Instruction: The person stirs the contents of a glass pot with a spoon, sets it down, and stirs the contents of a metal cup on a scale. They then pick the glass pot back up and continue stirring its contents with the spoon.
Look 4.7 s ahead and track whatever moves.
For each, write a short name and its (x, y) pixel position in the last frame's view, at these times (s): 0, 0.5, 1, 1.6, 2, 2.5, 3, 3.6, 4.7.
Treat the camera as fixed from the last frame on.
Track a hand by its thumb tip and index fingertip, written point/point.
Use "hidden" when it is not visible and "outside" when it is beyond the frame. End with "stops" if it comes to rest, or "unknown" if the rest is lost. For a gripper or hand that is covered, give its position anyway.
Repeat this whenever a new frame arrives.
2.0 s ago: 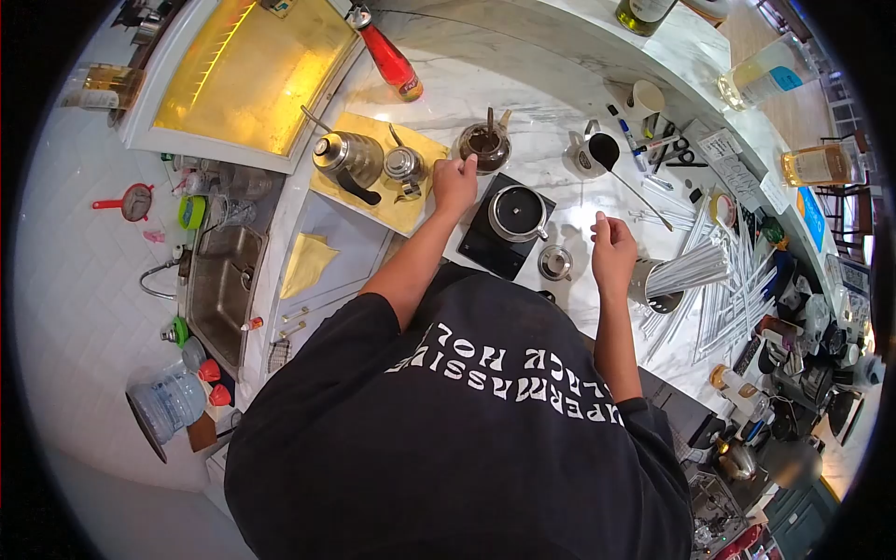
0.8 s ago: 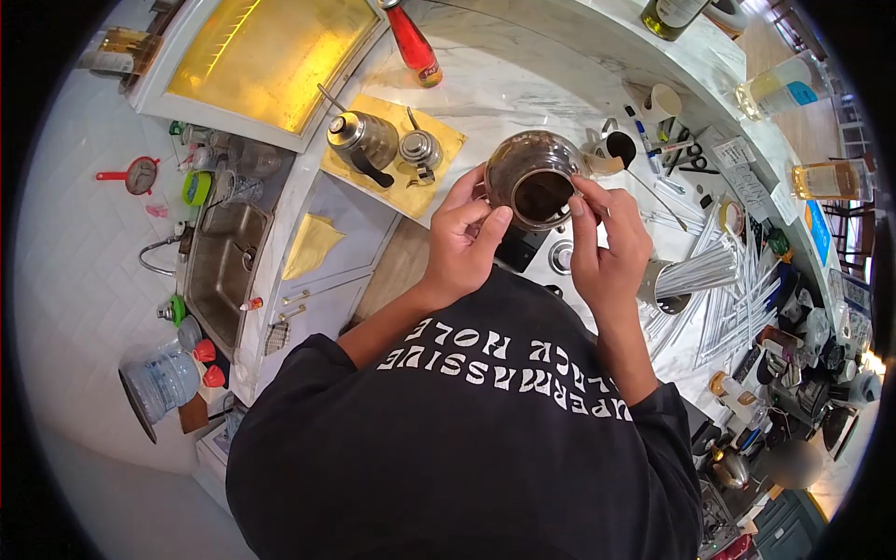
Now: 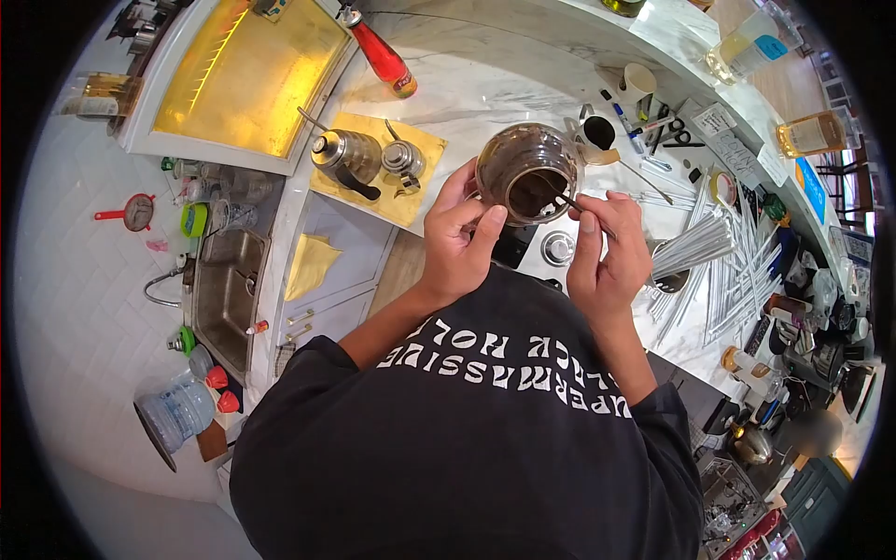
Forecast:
round glass teapot: (528, 172) (527, 173) (521, 169) (456, 144) (478, 151) (513, 174) (517, 176) (513, 170) (506, 165)
short dark spoon: (566, 200) (557, 201) (578, 194) (542, 206) (575, 197) (551, 203) (552, 206) (564, 196) (563, 200)
left hand: (502, 209)/(508, 206) (500, 212)/(503, 210) (495, 204)/(499, 204) (437, 175)/(444, 175) (457, 183)/(465, 190) (486, 212)/(496, 203) (492, 215)/(500, 200) (491, 205)/(493, 205) (479, 201)/(487, 206)
right hand: (581, 212)/(580, 196) (570, 213)/(568, 199) (604, 209)/(599, 192) (560, 221)/(557, 205) (600, 224)/(601, 208) (567, 219)/(568, 204) (563, 215)/(564, 200) (590, 209)/(584, 191) (585, 220)/(584, 206)

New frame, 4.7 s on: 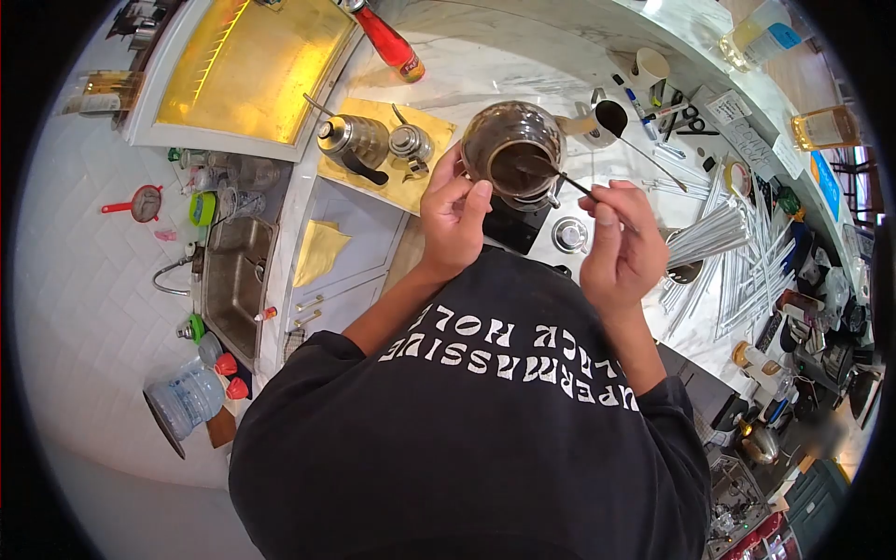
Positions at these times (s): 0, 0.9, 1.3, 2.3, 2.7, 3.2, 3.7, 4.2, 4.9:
round glass teapot: (514, 147) (525, 158) (521, 156) (487, 133) (512, 123) (509, 88) (526, 103) stops
short dark spoon: (571, 182) (556, 199) (567, 189) (597, 164) (538, 151) (539, 87) stops
long metal bar spoon: (650, 160) (650, 160) (650, 160) (650, 160) (650, 160) (650, 160) (650, 160) (643, 151) (598, 231)
left hand: (486, 184)/(494, 190) (498, 203)/(502, 195) (496, 198)/(502, 189) (464, 168)/(473, 175) (482, 144)/(490, 166) (487, 90)/(490, 107) (507, 104)/(507, 122) (504, 114)/(489, 115) (470, 190)/(471, 176)
right hand: (595, 204)/(594, 189) (575, 205)/(573, 194) (597, 196)/(592, 182) (621, 181)/(618, 168) (553, 149)/(565, 127) (605, 191)/(613, 180) (639, 171)/(655, 167) (654, 168)/(646, 156) (646, 302)/(632, 270)

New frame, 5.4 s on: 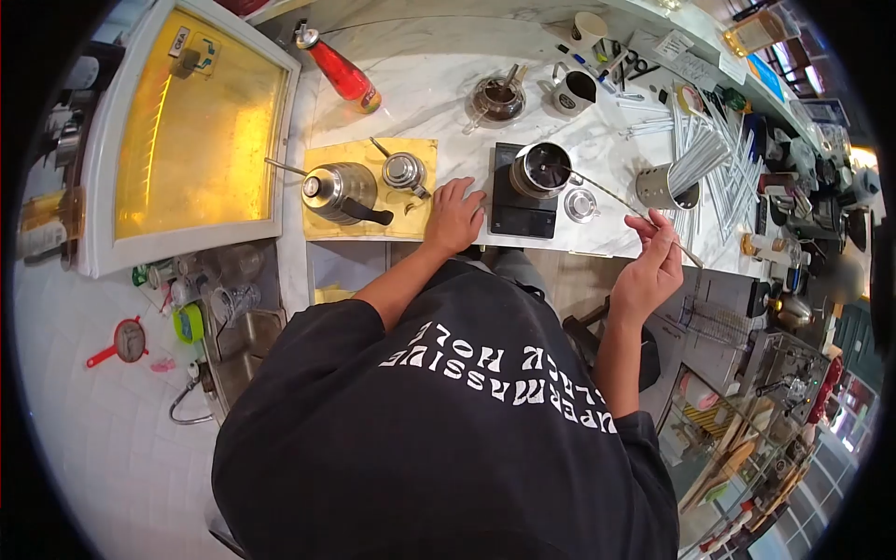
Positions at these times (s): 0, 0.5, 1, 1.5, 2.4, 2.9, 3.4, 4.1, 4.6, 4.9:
long metal bar spoon: (620, 202) (592, 213) (599, 214) (590, 221) (598, 212) (590, 218) (601, 217) (594, 218) stops
right hand: (666, 229)/(648, 211) (614, 238)/(608, 234) (617, 238)/(614, 234) (611, 243)/(607, 241) (618, 234)/(612, 231) (615, 243)/(608, 240) (617, 238)/(610, 234) (609, 241)/(603, 236) (608, 252)/(602, 248) (610, 252)/(605, 248)

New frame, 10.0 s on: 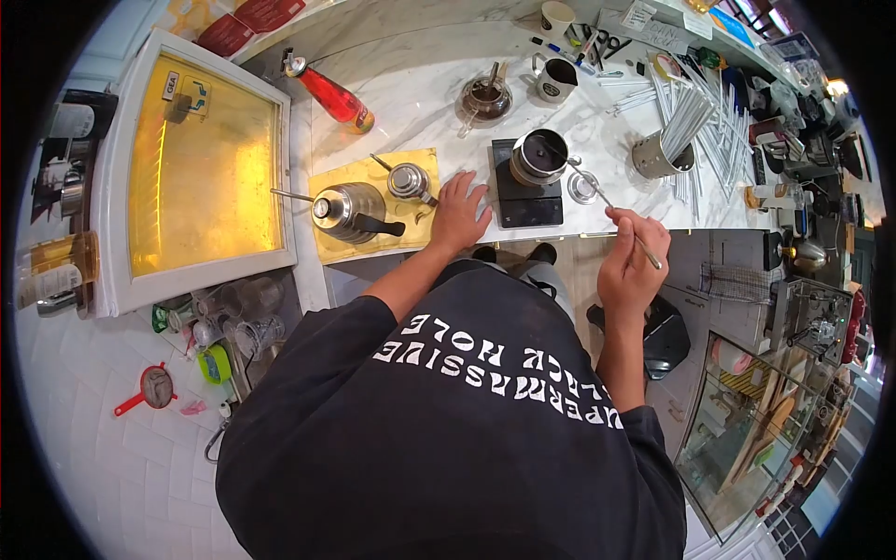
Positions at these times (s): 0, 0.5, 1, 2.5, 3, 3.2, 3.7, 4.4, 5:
long metal bar spoon: (601, 195) (589, 190) (606, 194) (594, 194) (606, 177) (620, 172) (617, 162) (624, 153) (625, 151)
right hand: (622, 218)/(613, 213) (611, 213)/(601, 209) (623, 213)/(616, 209) (623, 219)/(612, 215) (630, 190)/(622, 190) (645, 182)/(640, 184) (642, 172)/(640, 172) (645, 160)/(643, 163) (645, 152)/(643, 157)

